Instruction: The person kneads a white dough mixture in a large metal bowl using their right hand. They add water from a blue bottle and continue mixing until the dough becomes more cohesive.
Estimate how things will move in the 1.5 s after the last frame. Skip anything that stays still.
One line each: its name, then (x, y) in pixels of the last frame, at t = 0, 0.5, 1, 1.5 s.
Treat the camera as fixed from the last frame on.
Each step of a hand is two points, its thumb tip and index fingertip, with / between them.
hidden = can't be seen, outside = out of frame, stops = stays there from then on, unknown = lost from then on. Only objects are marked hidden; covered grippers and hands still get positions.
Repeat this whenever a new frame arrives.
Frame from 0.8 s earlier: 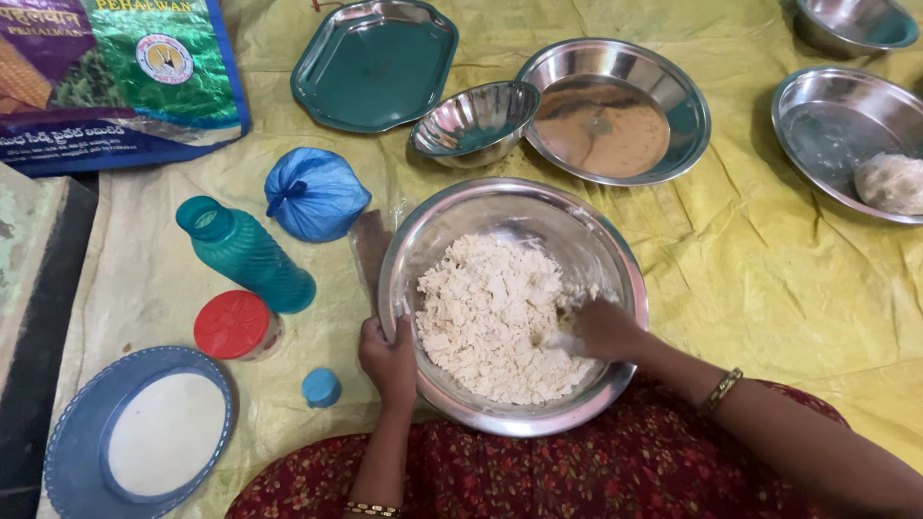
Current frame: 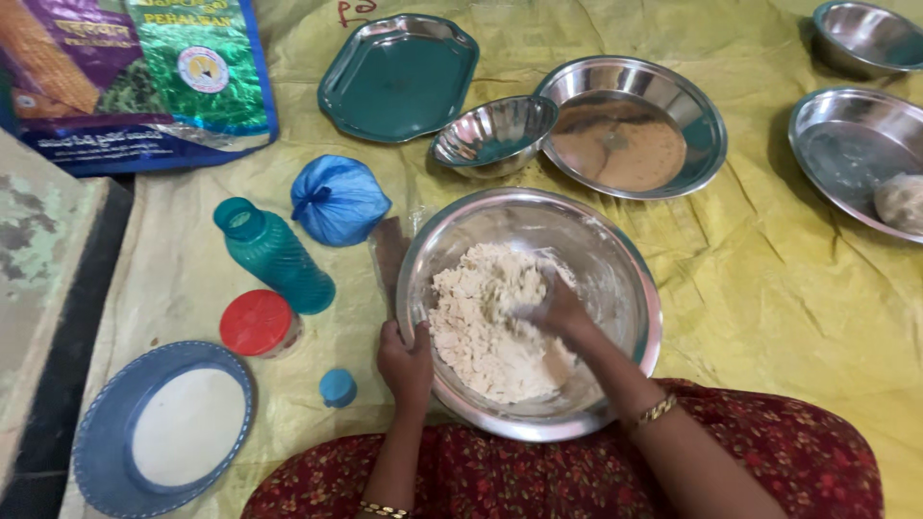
white crumbly dough mixture: (495, 323) (494, 324) (509, 306) (515, 319)
right hand: (510, 317)/(537, 270) (459, 266)/(465, 258) (516, 385)/(495, 391) (571, 322)/(543, 304)

